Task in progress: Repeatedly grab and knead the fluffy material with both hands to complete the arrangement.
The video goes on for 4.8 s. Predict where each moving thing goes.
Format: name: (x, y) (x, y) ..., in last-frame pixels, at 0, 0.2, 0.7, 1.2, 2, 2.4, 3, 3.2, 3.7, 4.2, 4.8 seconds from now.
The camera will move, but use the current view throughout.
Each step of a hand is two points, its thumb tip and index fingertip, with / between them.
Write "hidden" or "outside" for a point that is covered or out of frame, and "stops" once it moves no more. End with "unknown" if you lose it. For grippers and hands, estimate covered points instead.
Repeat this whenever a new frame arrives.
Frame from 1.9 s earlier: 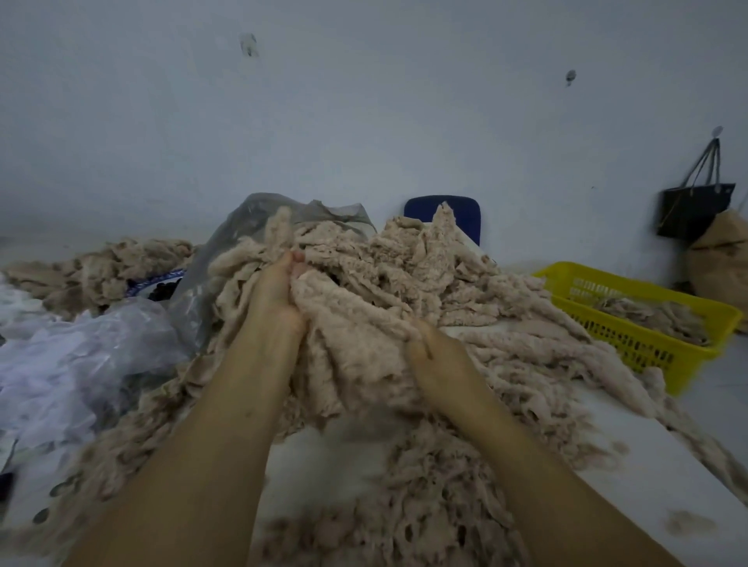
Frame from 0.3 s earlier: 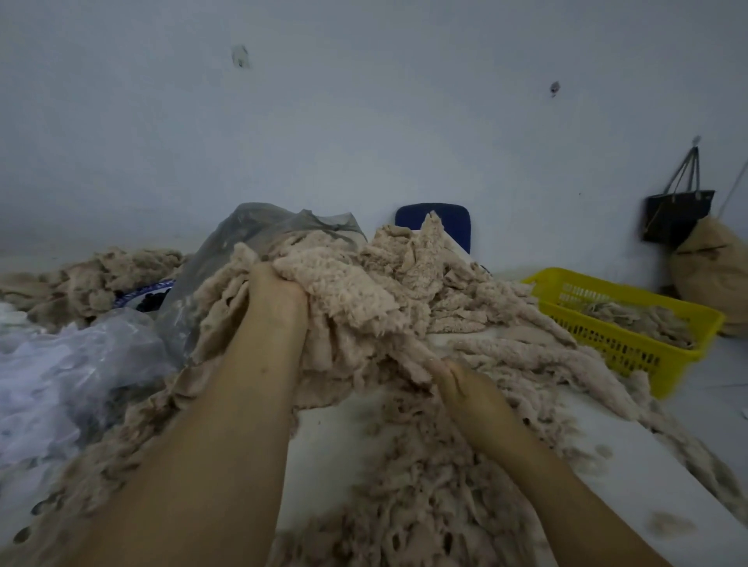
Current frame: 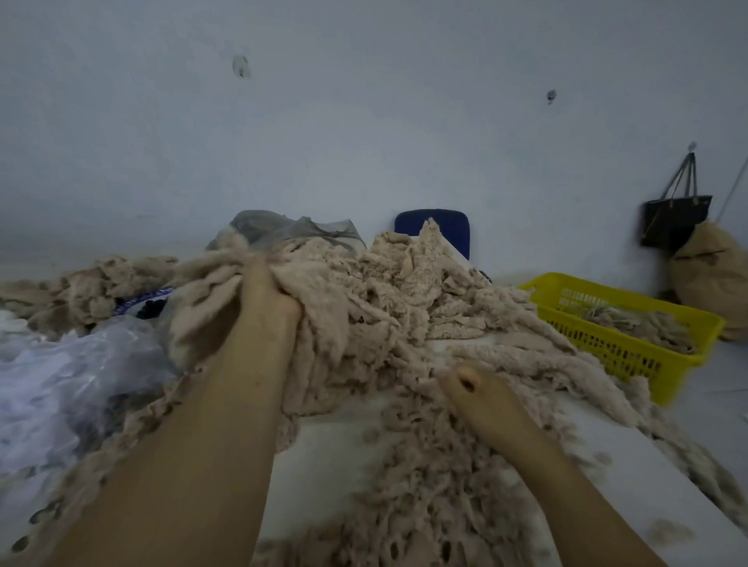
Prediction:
bundle of beige furry fabric strips: (280, 306) (356, 335) (522, 309) (543, 354) stops
bundle of beige furry fabric strips: hidden hidden hidden (346, 364) (355, 364) (415, 373) (383, 379) (385, 373) (359, 382) (342, 333) (232, 338)
left hand: (278, 240)/(309, 245) (391, 281)/(394, 300) (399, 325)/(412, 332) (314, 382)/(279, 355) (356, 380)/(373, 391) (230, 362)/(240, 362) (346, 350)/(375, 380) (343, 347)/(369, 344) (268, 351)/(277, 349) (363, 322)/(375, 324) (193, 289)/(199, 307)
right hand: (436, 364)/(441, 400) (392, 327)/(401, 297) (569, 273)/(517, 277) (353, 413)/(384, 438) (356, 357)/(371, 378) (442, 334)/(426, 335) (402, 344)/(378, 352) (414, 334)/(379, 341) (413, 325)/(394, 359) (348, 300)/(327, 310) (427, 354)/(417, 362)

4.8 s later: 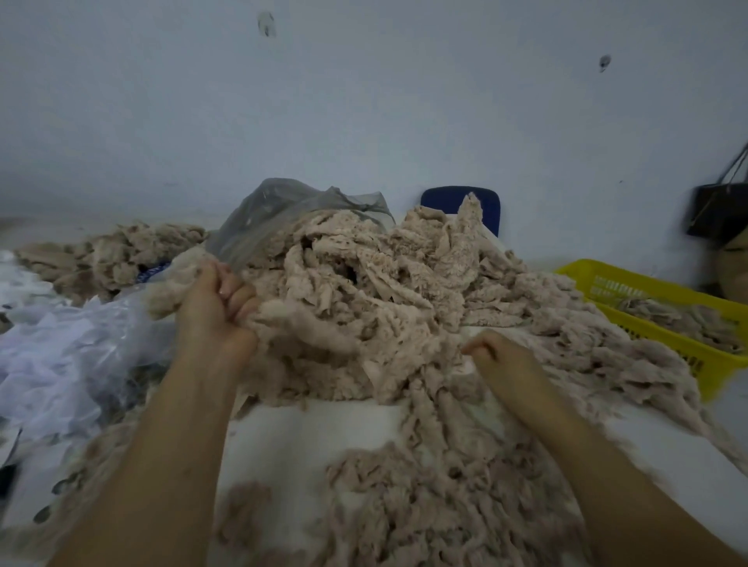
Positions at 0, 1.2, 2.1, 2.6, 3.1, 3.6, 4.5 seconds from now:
bundle of beige furry fabric strips: (257, 313) (346, 297) (295, 346) (291, 338) (289, 330) (355, 372) (396, 397)
left hand: (217, 258)/(224, 279) (400, 297)/(391, 283) (215, 257)/(224, 278) (262, 274)/(252, 284) (243, 254)/(251, 276) (380, 306)/(388, 333) (412, 321)/(429, 343)
right hand: (468, 342)/(456, 350) (417, 270)/(423, 281) (487, 296)/(484, 317) (418, 350)/(422, 308) (482, 305)/(463, 343) (469, 253)/(453, 259) (495, 241)/(470, 231)

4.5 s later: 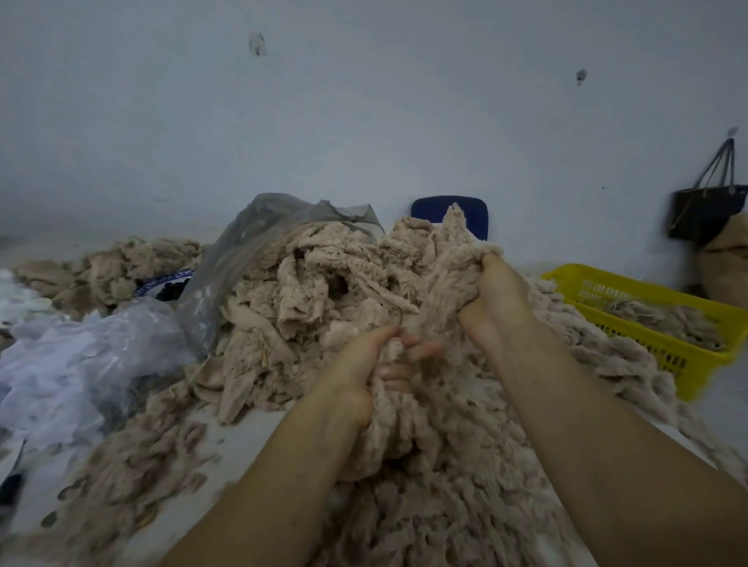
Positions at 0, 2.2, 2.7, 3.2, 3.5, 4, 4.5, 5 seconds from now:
bundle of beige furry fabric strips: (386, 397) (299, 323) (299, 326) (299, 328) (298, 328) (294, 338) (287, 348) (284, 373)
heap of small beige fur scraps: (427, 514) (427, 514) (427, 514) (427, 514) (427, 514) (427, 514) (453, 535) (446, 504)
left hand: (398, 325)/(414, 345) (298, 249)/(308, 249) unknown
right hand: (472, 249)/(450, 241) (430, 349)/(428, 329) unknown

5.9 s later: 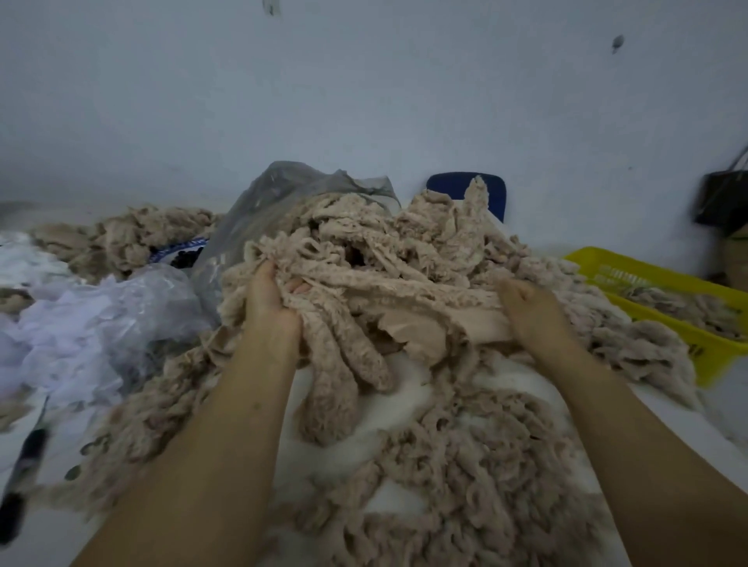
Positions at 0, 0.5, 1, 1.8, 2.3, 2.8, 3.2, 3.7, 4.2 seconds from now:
bundle of beige furry fabric strips: (321, 321) (332, 318) (368, 321) (361, 324) (349, 332) (337, 331) (413, 328) (336, 334) (401, 320)
left hand: (279, 251)/(294, 255) (335, 272)/(326, 281) (350, 223)/(354, 229) (367, 254)/(370, 261) (350, 271)/(358, 286) (320, 245)/(342, 254) (429, 281)/(441, 295) (325, 274)/(343, 283) (411, 258)/(435, 300)
right hand: (497, 275)/(506, 313) (541, 244)/(494, 259) (416, 315)/(419, 309) (397, 338)/(390, 305) (486, 297)/(473, 317) (470, 273)/(467, 285) (414, 299)/(424, 303) (505, 267)/(485, 274) (415, 293)/(412, 311)

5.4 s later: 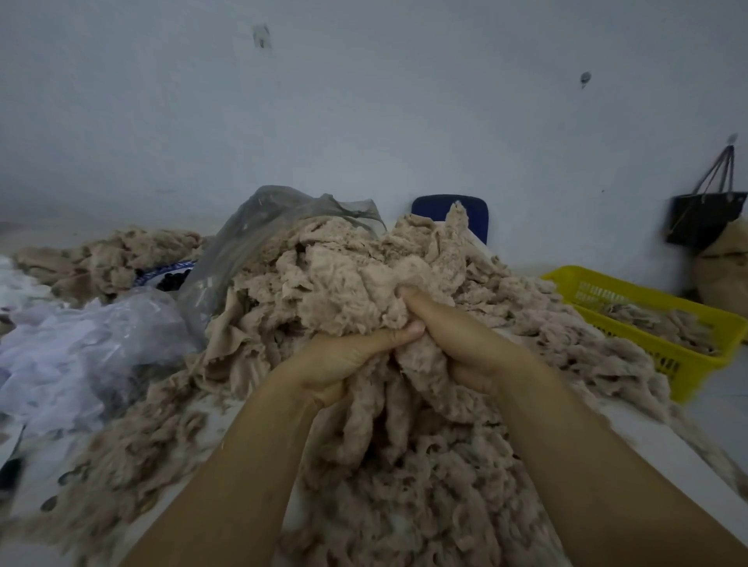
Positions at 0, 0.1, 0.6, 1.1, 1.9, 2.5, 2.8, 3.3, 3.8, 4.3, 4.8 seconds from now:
bundle of beige furry fabric strips: (374, 333) (367, 327) (254, 335) (388, 320) (337, 348) (326, 341) (390, 344) (421, 333) (621, 298) (516, 292) (516, 292)
clump of beige furry fabric: hidden hidden hidden hidden hidden hidden hidden hidden (411, 373) (407, 363) (431, 323)
left hand: (425, 329)/(423, 316) (401, 288)/(404, 296) (246, 270)/(262, 281) (439, 340)/(424, 324) (326, 251)/(327, 282) (346, 265)/(354, 278) (428, 265)/(417, 275) (435, 284)/(445, 299) (413, 303)/(419, 312) (360, 354)/(369, 361) (376, 290)/(398, 320)
right hand: (384, 288)/(370, 307) (385, 300)/(369, 304) (519, 310)/(495, 319) (464, 218)/(420, 243) (377, 326)/(369, 329) (393, 314)/(396, 295) (376, 337)/(372, 315) (406, 332)/(412, 296) (670, 292)/(599, 270) (443, 367)/(446, 373) (449, 272)/(434, 271)

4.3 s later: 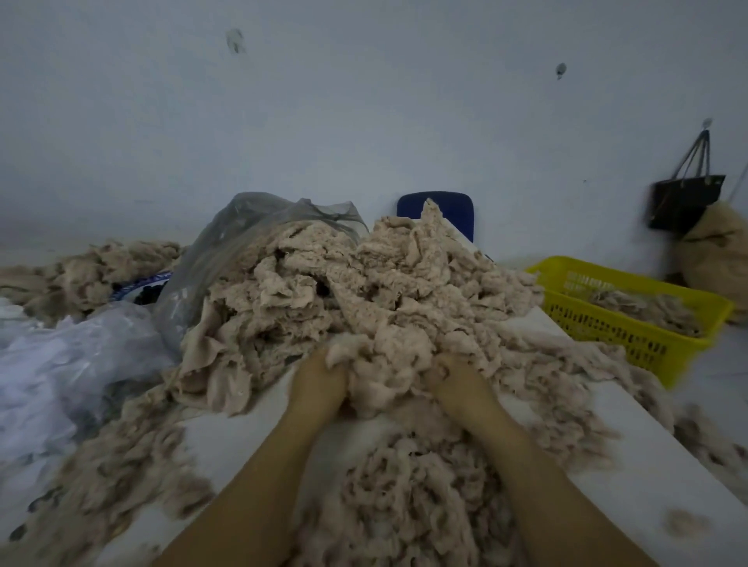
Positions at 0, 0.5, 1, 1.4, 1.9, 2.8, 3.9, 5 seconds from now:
clump of beige furry fabric: (383, 365) (399, 324) (379, 335) (391, 347) (336, 330) (331, 331) (345, 349) (335, 368)
left hand: (340, 357)/(350, 365) (350, 293)/(376, 322) (294, 282)/(308, 296) (390, 282)/(420, 312) (291, 267)/(315, 264) (304, 271)/(309, 277) (329, 281)/(348, 340) (322, 327)/(324, 343)
right hand: (424, 366)/(428, 372) (421, 271)/(406, 271) (454, 315)/(441, 316) (405, 296)/(398, 303) (428, 324)/(428, 336) (351, 335)/(343, 370) (398, 327)/(395, 321) (447, 312)/(446, 339)

